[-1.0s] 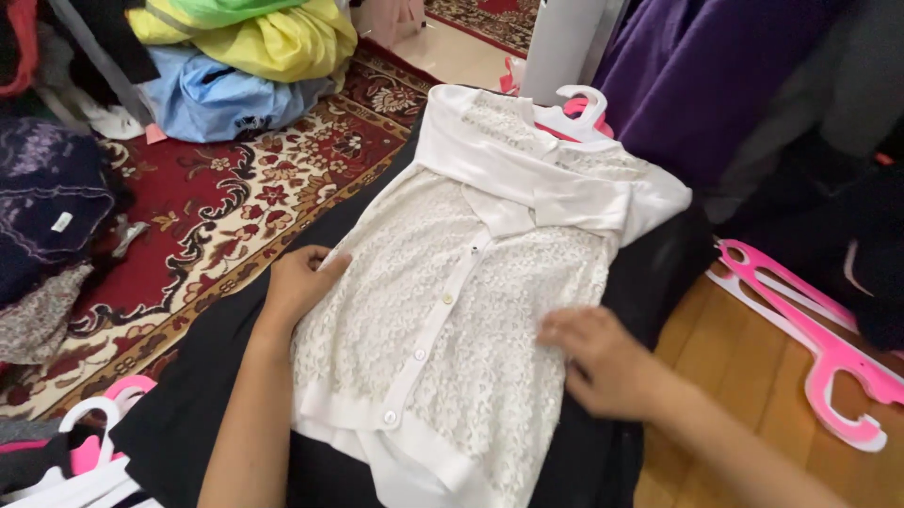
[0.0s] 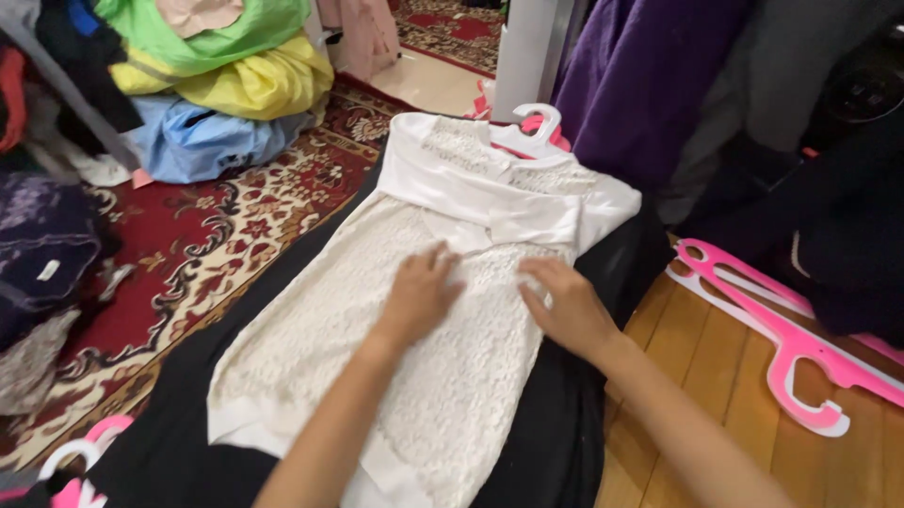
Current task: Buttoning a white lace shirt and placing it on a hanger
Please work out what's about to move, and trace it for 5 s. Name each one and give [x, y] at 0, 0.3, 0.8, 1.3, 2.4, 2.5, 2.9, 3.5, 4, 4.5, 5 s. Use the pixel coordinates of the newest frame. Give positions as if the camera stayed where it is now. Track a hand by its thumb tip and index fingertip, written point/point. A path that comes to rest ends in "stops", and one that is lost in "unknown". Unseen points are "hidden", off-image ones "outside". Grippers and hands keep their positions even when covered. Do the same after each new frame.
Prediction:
left hand: [454, 284]/[453, 256] [453, 279]/[456, 261] [331, 232]/[348, 236] [379, 262]/[367, 236] [393, 352]/[410, 366] [388, 362]/[406, 377] [378, 302]/[362, 286] [438, 278]/[430, 257] [420, 338]/[413, 340] [359, 303]/[350, 272] [455, 455]/[453, 428]
right hand: [521, 293]/[512, 274] [514, 236]/[516, 226] [391, 359]/[373, 353] [457, 240]/[477, 213] [510, 257]/[491, 238] [513, 254]/[499, 240] [540, 277]/[527, 267] [449, 263]/[456, 259] [502, 246]/[498, 236] [483, 255]/[494, 226] [599, 202]/[618, 190]

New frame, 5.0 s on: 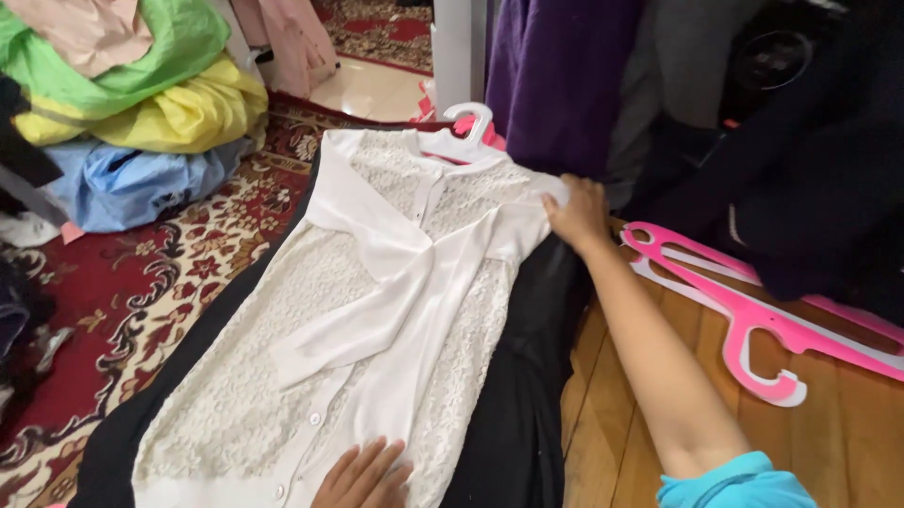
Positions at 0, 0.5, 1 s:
white lace shirt: [364, 316] [370, 317] [378, 350]
left hand: [414, 494]/[409, 464] [416, 475]/[418, 492] outside/[428, 464]
right hand: [541, 197]/[559, 182] [557, 193]/[573, 185] [571, 308]/[605, 273]

